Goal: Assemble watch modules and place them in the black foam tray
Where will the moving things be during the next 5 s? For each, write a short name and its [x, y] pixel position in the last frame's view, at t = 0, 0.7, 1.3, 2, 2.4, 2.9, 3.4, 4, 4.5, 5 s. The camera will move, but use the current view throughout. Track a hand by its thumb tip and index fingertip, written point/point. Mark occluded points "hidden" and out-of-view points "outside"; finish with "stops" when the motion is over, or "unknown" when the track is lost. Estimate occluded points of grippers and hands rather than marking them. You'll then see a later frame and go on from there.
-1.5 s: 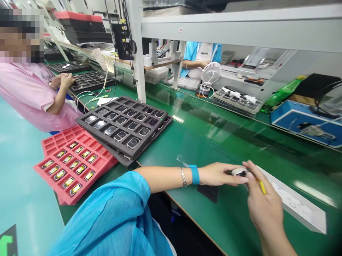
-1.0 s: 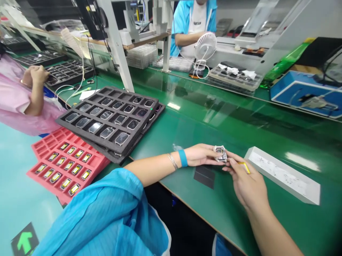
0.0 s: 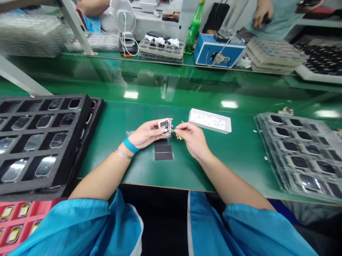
white watch module with yellow-edged battery: [166, 127] [167, 130] [167, 130] [168, 130] [168, 132] [167, 130] [163, 125] [170, 135] [171, 140] [163, 133]
left hand: [167, 131]/[171, 120] [173, 142]/[168, 123] [173, 141]/[168, 125] [172, 136]/[168, 124] [172, 139]/[169, 125] [173, 137]/[168, 125] [166, 127]/[162, 119] [172, 137]/[171, 128] [174, 141]/[173, 133] [167, 130]/[166, 128]
right hand: [174, 130]/[177, 129] [170, 135]/[169, 135] [173, 134]/[170, 136] [184, 124]/[182, 124] [175, 131]/[173, 132] [172, 131]/[171, 133] [174, 135]/[173, 129] [180, 137]/[178, 130] [174, 133]/[169, 126] [172, 130]/[170, 125]

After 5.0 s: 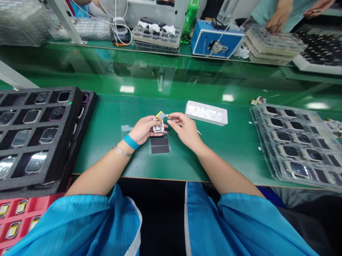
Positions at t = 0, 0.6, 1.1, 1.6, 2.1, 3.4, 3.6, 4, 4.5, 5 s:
right hand: [168, 122]/[166, 118] [162, 131]/[163, 134] [163, 134]/[164, 134] unknown

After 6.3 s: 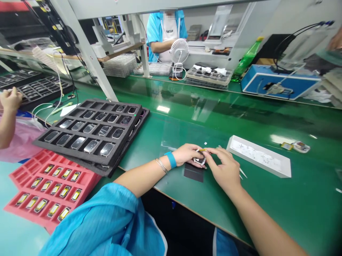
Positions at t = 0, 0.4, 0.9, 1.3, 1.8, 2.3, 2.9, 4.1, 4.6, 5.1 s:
white watch module with yellow-edged battery: [200, 159] [200, 155] [205, 152] [203, 155] [214, 159] [199, 169] [160, 136] hidden hidden hidden
white watch module with yellow-edged battery: [301, 147] [301, 147] [301, 147] [301, 147] [301, 147] [301, 147] [301, 147] [301, 147] [270, 135] [279, 117]
left hand: [204, 159]/[207, 155] [203, 149]/[207, 148] [212, 157]/[212, 149] [212, 163]/[211, 155] [224, 172]/[217, 164] [213, 185]/[205, 175] [161, 143]/[164, 125] unknown
right hand: [205, 153]/[203, 152] [204, 155]/[197, 152] [203, 157]/[203, 143] [199, 159]/[199, 145] [205, 160]/[205, 143] [193, 172]/[188, 155] [211, 148]/[212, 143] [219, 147]/[212, 144] [266, 129]/[275, 134] [262, 120]/[270, 115]

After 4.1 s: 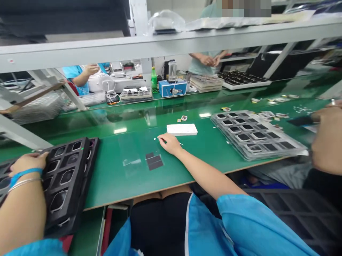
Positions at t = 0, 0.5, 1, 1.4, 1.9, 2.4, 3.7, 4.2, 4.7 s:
white watch module with yellow-edged battery: [184, 118] [182, 119] [174, 110] [150, 142] [149, 143] [150, 143] [151, 143] [145, 140] [153, 146]
right hand: [161, 139]/[157, 139] [179, 116]/[185, 117] [171, 113]/[173, 109] [150, 145]/[153, 140] [153, 145]/[151, 145] [154, 144]/[152, 145] [155, 143]/[154, 145] [153, 146]/[153, 144] [154, 139]/[152, 136]

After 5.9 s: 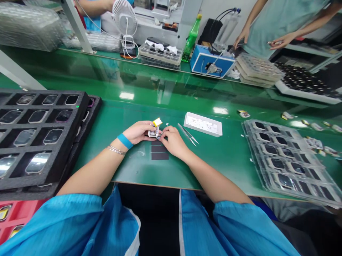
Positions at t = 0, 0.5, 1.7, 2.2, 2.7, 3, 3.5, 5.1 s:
white watch module with yellow-edged battery: [153, 132] [153, 131] [158, 137] [158, 135] [161, 136] [161, 131] [161, 131] hidden
left hand: [158, 129]/[157, 128] [157, 129]/[157, 127] [164, 135]/[162, 133] [164, 133]/[161, 131] [165, 136]/[165, 130] [161, 130]/[165, 126] [167, 132]/[166, 127] unknown
right hand: [160, 139]/[159, 141] [164, 135]/[165, 137] [162, 138]/[166, 135] [162, 134]/[165, 127] [165, 130]/[164, 132] [163, 133]/[158, 136] [160, 136]/[160, 124] [189, 114]/[188, 112]

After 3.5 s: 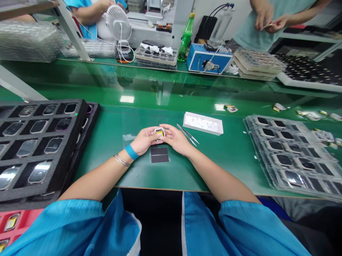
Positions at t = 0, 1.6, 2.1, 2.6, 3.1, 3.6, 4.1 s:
white watch module with yellow-edged battery: [232, 109] [232, 109] [228, 106] [235, 95] [169, 136] [163, 133] [163, 135]
right hand: [159, 138]/[158, 126] [186, 114]/[186, 113] [222, 107]/[230, 101] [227, 98]/[231, 88] [165, 142]/[163, 127] [169, 139]/[165, 128] [165, 140]/[164, 141]

